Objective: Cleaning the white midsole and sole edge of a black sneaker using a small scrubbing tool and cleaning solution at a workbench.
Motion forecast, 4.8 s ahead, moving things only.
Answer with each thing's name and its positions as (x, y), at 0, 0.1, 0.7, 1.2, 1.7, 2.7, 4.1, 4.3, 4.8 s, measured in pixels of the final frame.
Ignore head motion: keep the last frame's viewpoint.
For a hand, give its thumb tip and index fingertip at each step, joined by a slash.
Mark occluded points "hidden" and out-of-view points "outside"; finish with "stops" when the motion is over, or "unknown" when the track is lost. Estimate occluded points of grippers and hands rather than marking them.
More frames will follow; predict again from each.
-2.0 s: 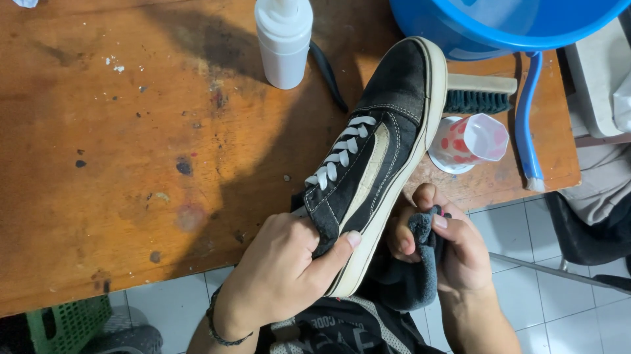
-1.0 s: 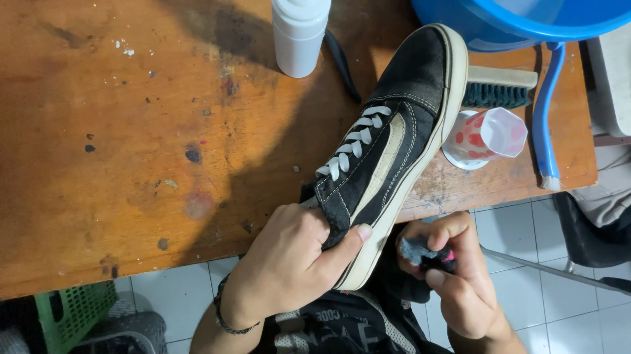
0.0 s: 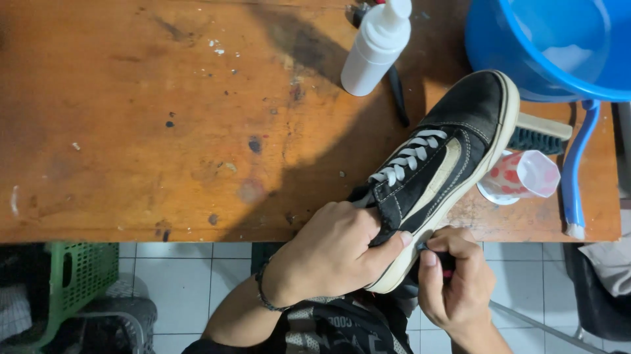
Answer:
dark gray cloth with pink patch: (440, 262) (442, 269) (429, 285) (445, 262) (450, 258) (445, 269) (436, 280) (425, 284) (434, 269)
right hand: (432, 255)/(437, 247) (430, 259)/(435, 249) (413, 270)/(415, 262) (435, 246)/(433, 243) (434, 242)/(435, 238) (427, 250)/(426, 251) (418, 263)/(414, 253) (412, 280)/(413, 257) (427, 269)/(431, 255)

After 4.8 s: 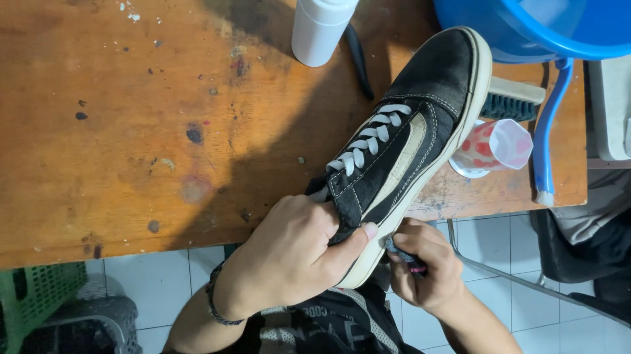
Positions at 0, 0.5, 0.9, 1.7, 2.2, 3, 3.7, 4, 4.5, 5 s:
black sneaker with white laces and sole: (410, 149) (411, 149) (409, 149) (412, 148) (394, 151) (420, 170) (415, 173) (424, 172) (413, 171) (414, 170)
dark gray cloth with pink patch: (407, 259) (395, 252) (419, 238) (425, 232) (435, 240) (439, 262) (441, 254) (448, 262) (453, 255) (441, 280)
left hand: (372, 229)/(327, 246) (369, 230)/(324, 246) (372, 229)/(337, 244) (378, 231)/(334, 249) (389, 250)/(381, 250) (416, 242)/(416, 224) (418, 245)/(420, 210) (425, 236)/(417, 191) (411, 240)/(415, 214) (416, 230)/(410, 174)
right hand: (400, 259)/(403, 244) (391, 275)/(380, 248) (414, 231)/(412, 220) (405, 225)/(417, 224) (417, 227)/(416, 239) (419, 250)/(419, 264) (429, 248)/(421, 265) (434, 252)/(436, 269) (430, 238)/(438, 256) (417, 264)/(437, 286)

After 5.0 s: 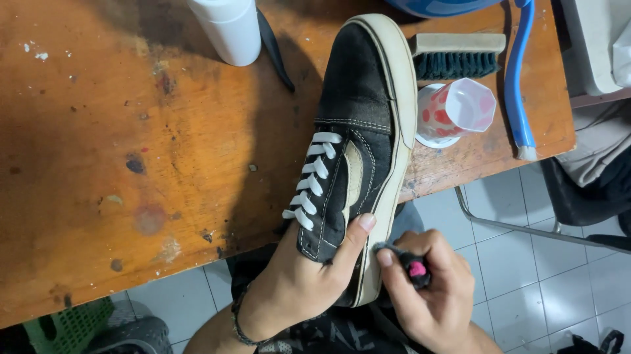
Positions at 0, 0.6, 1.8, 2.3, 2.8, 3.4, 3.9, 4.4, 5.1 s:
black sneaker with white laces and sole: (359, 159) (356, 160) (336, 155) (340, 156) (340, 156) (342, 153) (341, 153) (342, 153) (336, 153)
dark gray cloth with pink patch: (412, 267) (418, 240) (404, 269) (407, 271) (405, 280) (414, 224) (411, 236) (414, 243) (409, 267)
left hand: (370, 223)/(357, 164) (370, 223)/(361, 165) (349, 212)/(342, 157) (355, 211)/(350, 155) (354, 211)/(353, 156) (357, 215)/(344, 151) (356, 213)/(347, 153) (360, 212)/(362, 162) (354, 209)/(346, 150)
right hand: (387, 255)/(409, 275) (391, 226)/(409, 242) (375, 253)/(405, 281) (378, 257)/(410, 281) (379, 263)/(413, 290) (381, 213)/(413, 246) (382, 217)/(412, 249) (384, 225)/(415, 254) (379, 244)/(418, 275)

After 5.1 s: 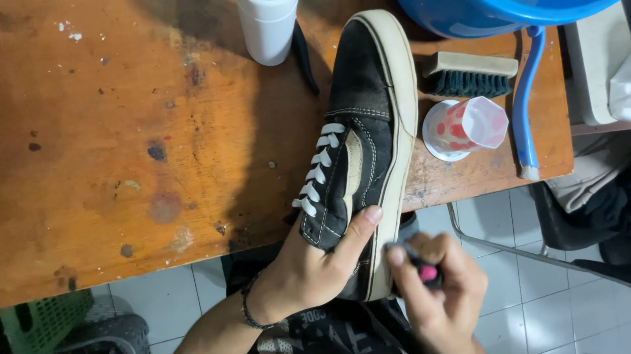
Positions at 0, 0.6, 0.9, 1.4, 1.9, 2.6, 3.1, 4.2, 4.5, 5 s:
black sneaker with white laces and sole: (364, 154) (362, 153) (358, 153) (358, 155) (356, 152) (352, 149) stops
dark gray cloth with pink patch: (423, 269) (419, 296) (425, 220) (426, 216) (423, 217) (417, 280) (418, 255) (422, 261) (426, 197) (423, 205)
left hand: (378, 209)/(373, 153) (375, 206)/(376, 152) (375, 206)/(369, 145) (375, 206)/(375, 152) (372, 199)/(364, 139) (369, 202)/(367, 146) (370, 199)/(362, 140) (368, 196)/(362, 140) (372, 200)/(358, 138) (373, 198)/(367, 142)
right hand: (394, 246)/(431, 278) (386, 279)/(428, 308) (394, 201)/(426, 234) (396, 195)/(423, 226) (391, 196)/(431, 233) (389, 257)/(413, 289) (388, 233)/(418, 269) (388, 242)/(425, 276) (397, 179)/(420, 206) (393, 187)/(415, 209)

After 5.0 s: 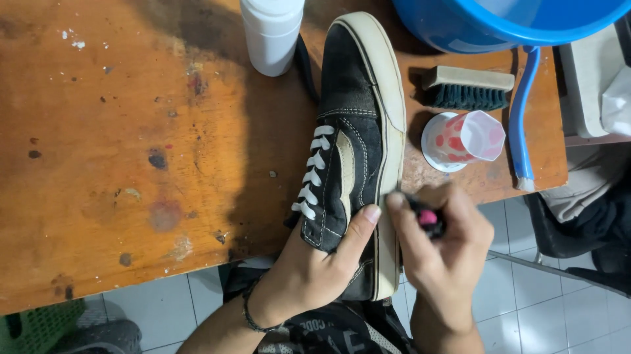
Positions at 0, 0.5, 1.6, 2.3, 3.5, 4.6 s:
black sneaker with white laces and sole: (356, 157) (359, 156) (356, 155) (353, 151) (349, 147) (346, 147)
dark gray cloth with pink patch: (424, 216) (423, 243) (421, 270) (422, 188) (420, 195) (416, 198)
left hand: (375, 210)/(370, 155) (377, 214)/(367, 158) (376, 204)/(368, 147) (373, 204)/(370, 144) (372, 200)/(365, 143) (369, 197)/(355, 133)
right hand: (394, 198)/(416, 220) (395, 224)/(420, 252) (392, 248)/(420, 278) (392, 168)/(419, 202) (393, 175)/(422, 209) (387, 182)/(414, 212)

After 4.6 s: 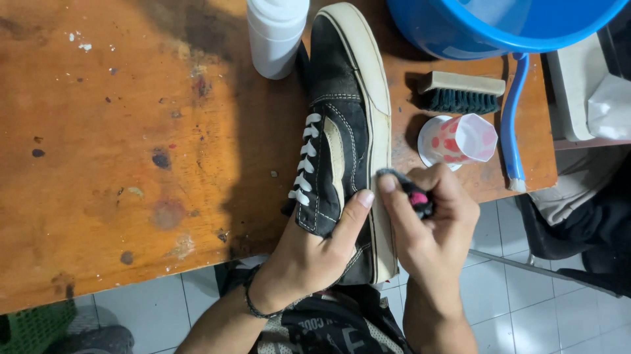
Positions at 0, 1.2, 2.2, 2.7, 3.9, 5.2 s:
dark gray cloth with pink patch: (414, 196) (416, 276) (416, 253) (426, 188) (438, 263) (446, 283)
left hand: (369, 194)/(356, 133) (370, 192)/(362, 139) (368, 187)/(353, 129) (372, 190)/(367, 140) (376, 198)/(371, 159) (375, 195)/(370, 154)
right hand: (386, 181)/(412, 209) (387, 256)/(425, 287) (389, 233)/(419, 261) (400, 171)/(418, 198) (457, 225)/(438, 234) (465, 271)/(466, 269)

